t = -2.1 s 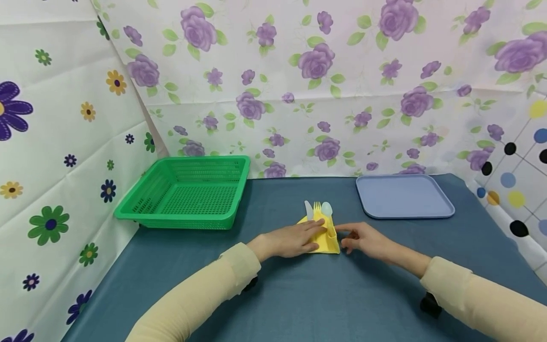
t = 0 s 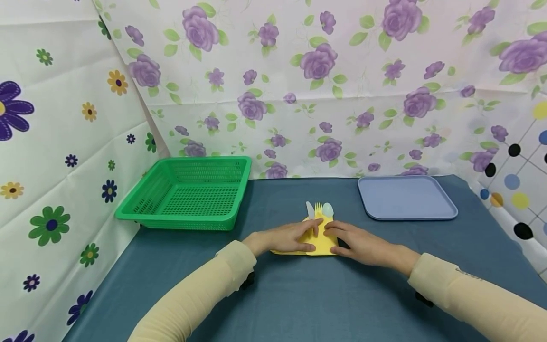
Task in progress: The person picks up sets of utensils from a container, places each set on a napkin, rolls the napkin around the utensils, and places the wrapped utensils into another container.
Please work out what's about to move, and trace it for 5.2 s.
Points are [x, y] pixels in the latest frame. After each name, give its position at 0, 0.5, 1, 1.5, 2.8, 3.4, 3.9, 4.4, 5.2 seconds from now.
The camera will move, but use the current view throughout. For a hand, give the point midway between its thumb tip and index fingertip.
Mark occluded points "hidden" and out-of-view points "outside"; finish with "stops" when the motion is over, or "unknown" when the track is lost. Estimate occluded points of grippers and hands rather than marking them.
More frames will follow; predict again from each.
left hand: [314, 241] [313, 250] [307, 250] [306, 251] [313, 247] stops
right hand: [321, 241] [321, 241] [321, 240] [320, 239] [324, 235] [324, 233] [330, 246] [338, 260] [319, 233]

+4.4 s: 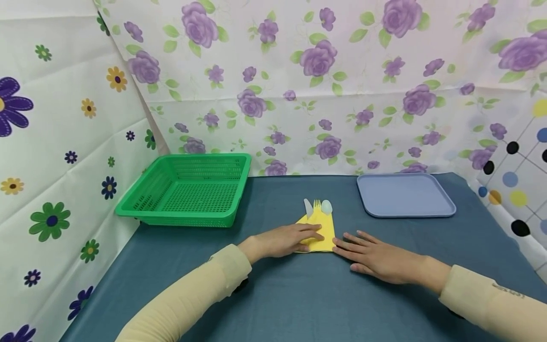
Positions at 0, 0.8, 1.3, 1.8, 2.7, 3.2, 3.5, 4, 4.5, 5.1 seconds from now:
left hand: [313, 243] [313, 242] [306, 244] [300, 250] [282, 247] [275, 248] [273, 249] [272, 247] [274, 241] [277, 246]
right hand: [337, 256] [318, 230] stops

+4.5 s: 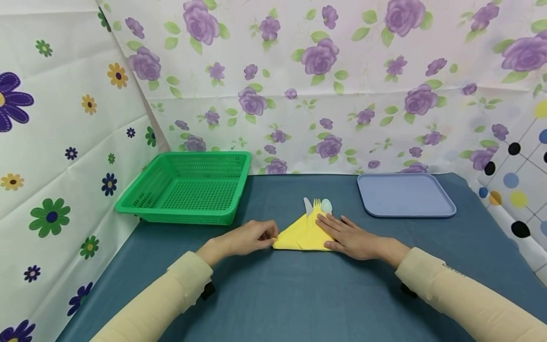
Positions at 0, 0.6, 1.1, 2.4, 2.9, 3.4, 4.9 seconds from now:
left hand: [273, 240] [276, 244] [281, 234] [303, 228] [321, 229] [327, 230] [319, 242]

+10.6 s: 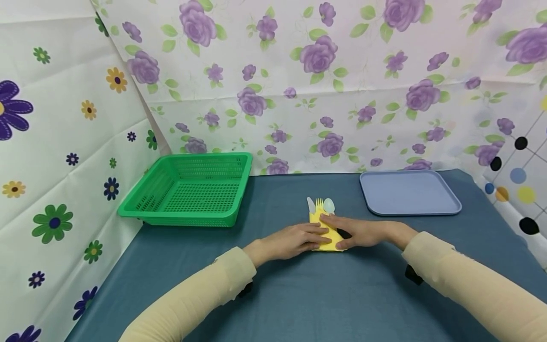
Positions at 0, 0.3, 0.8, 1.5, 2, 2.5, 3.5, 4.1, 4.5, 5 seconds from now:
left hand: [320, 243] [321, 243] [321, 244] [321, 244] [321, 243] [321, 244] [321, 244] [320, 242] [320, 233] [320, 222]

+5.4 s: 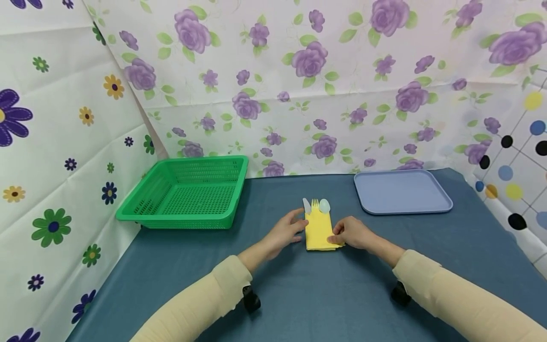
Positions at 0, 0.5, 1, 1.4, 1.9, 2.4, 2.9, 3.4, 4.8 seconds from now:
yellow napkin with plastic cutlery: [320, 230] [319, 230] [320, 229] [319, 227] [320, 220] [318, 214] [318, 212] stops
left hand: [302, 214] [302, 220] [309, 228] [314, 230] [316, 220] [315, 214] stops
right hand: [326, 238] [326, 238] [326, 238] [326, 237] [326, 231] [325, 225] stops

